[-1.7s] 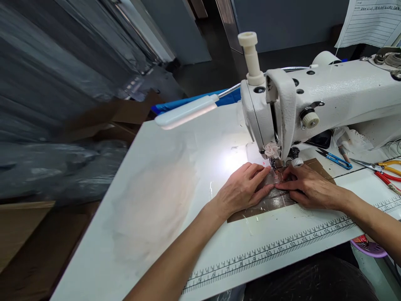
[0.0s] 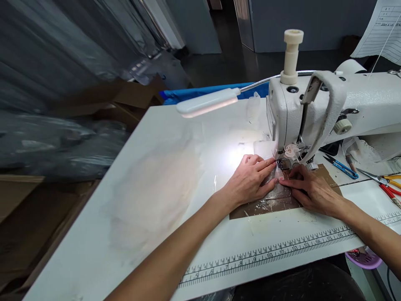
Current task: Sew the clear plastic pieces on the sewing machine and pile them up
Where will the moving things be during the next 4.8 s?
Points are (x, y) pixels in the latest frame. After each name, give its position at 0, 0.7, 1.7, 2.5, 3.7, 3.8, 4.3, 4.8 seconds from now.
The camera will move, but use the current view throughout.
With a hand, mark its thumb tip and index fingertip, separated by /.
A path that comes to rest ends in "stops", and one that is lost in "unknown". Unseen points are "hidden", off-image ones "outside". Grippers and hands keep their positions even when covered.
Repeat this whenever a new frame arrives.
thin translucent plastic piece: (269, 171) (269, 169) (266, 164) (266, 162) (266, 162) (266, 163) (266, 163) (265, 159)
left hand: (277, 178)/(279, 167) (278, 177)/(276, 170) (281, 174)/(277, 170) (275, 174)/(276, 176) (279, 188)/(282, 182) (279, 191)/(283, 183) (277, 193)/(283, 183) (275, 191)/(281, 181)
right hand: (292, 187)/(278, 183) (292, 187)/(278, 182) (289, 183)/(279, 175) (295, 178)/(287, 175) (293, 178)/(281, 175) (294, 172)/(284, 171) (292, 179)/(279, 175) (289, 179)/(280, 174)

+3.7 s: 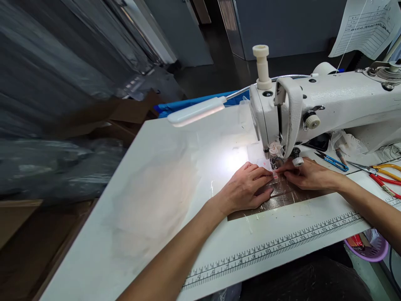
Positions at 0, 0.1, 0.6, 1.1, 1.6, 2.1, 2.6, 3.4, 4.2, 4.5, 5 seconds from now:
thin translucent plastic piece: (258, 163) (258, 163) (259, 163) (257, 160) (256, 160) (255, 159) (254, 158) (258, 153) hidden hidden hidden
left hand: (272, 186)/(275, 181) (272, 189)/(275, 181) (270, 191)/(276, 181) (268, 189)/(274, 179) (270, 188)/(271, 175) (271, 187)/(267, 174) (272, 185)/(265, 175) (258, 160)/(259, 153) (168, 194)/(172, 194) (176, 172)/(178, 170) (164, 192)/(158, 193)

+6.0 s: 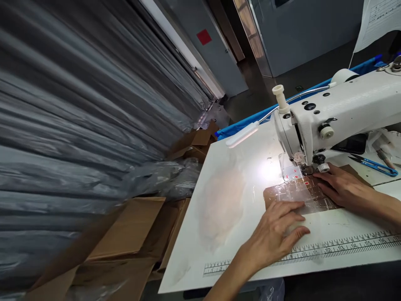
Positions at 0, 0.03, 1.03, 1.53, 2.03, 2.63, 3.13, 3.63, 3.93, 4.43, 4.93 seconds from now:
thin translucent plastic piece: (291, 199) (290, 198) (283, 200) (291, 198) (289, 199) (295, 185) (295, 183) (293, 180) stops
left hand: (303, 224)/(303, 217) (299, 217)/(300, 210) (282, 183)/(280, 183) (284, 184)/(281, 191) (279, 182)/(274, 187) (294, 186)/(296, 177) (296, 187)/(299, 175) (299, 189)/(301, 189) (298, 188)/(302, 188) (300, 189)/(304, 191) (301, 189)/(303, 192)
right hand: (319, 180)/(311, 178) (319, 180)/(310, 178) (307, 209)/(297, 206) (306, 198)/(292, 200) (302, 204)/(300, 206) (307, 178)/(309, 179) (309, 187)/(305, 187) (311, 179)/(306, 178) (308, 183)/(299, 180) (310, 184)/(299, 179) (312, 185)/(300, 181)

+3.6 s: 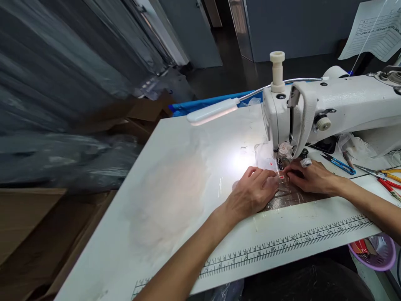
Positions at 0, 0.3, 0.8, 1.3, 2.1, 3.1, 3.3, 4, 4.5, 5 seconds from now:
thin translucent plastic piece: (269, 176) (269, 174) (272, 174) (272, 174) (271, 172) (268, 173) (268, 173) (267, 168) (267, 167) (267, 164)
left hand: (277, 185)/(277, 185) (274, 183)/(278, 184) (277, 185)/(280, 187) (278, 185)/(280, 188) (278, 186)/(281, 187) (273, 179)/(276, 177) (275, 180)/(278, 177) (277, 177)/(278, 169) stops
right hand: (288, 175)/(282, 174) (284, 179)/(276, 176) (287, 180)/(276, 174) (288, 181)/(276, 177) (293, 175)/(282, 175) (290, 192)/(280, 188) (289, 191)/(280, 188) (291, 184)/(281, 179) stops

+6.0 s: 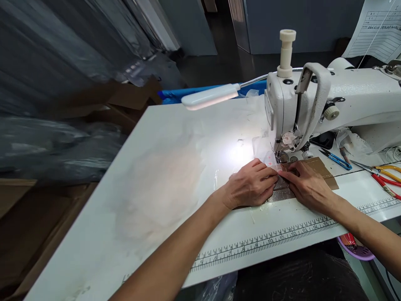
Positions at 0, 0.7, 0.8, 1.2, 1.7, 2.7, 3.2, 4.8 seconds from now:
thin translucent plastic piece: (265, 161) (265, 157) (264, 156) (263, 154) (263, 153) (261, 149) (261, 145) (257, 139)
left hand: (273, 181)/(276, 183) (276, 185)/(274, 186) (275, 186)/(274, 186) (275, 185)/(274, 180) (276, 185)/(274, 172) (279, 181)/(271, 166) (276, 168)/(274, 159) (259, 155)/(259, 147)

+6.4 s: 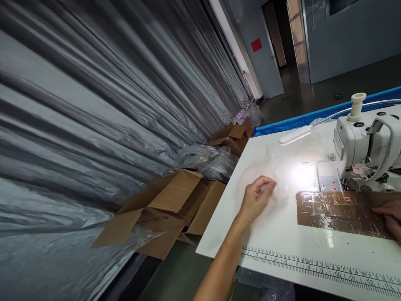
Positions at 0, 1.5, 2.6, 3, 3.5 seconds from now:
thin translucent plastic piece: (276, 189) (328, 221) (358, 244) (339, 236) (332, 201)
left hand: (275, 183)/(275, 189) (298, 218)/(297, 223) (333, 218)/(340, 207) (314, 202)/(317, 195) (307, 179)/(312, 178)

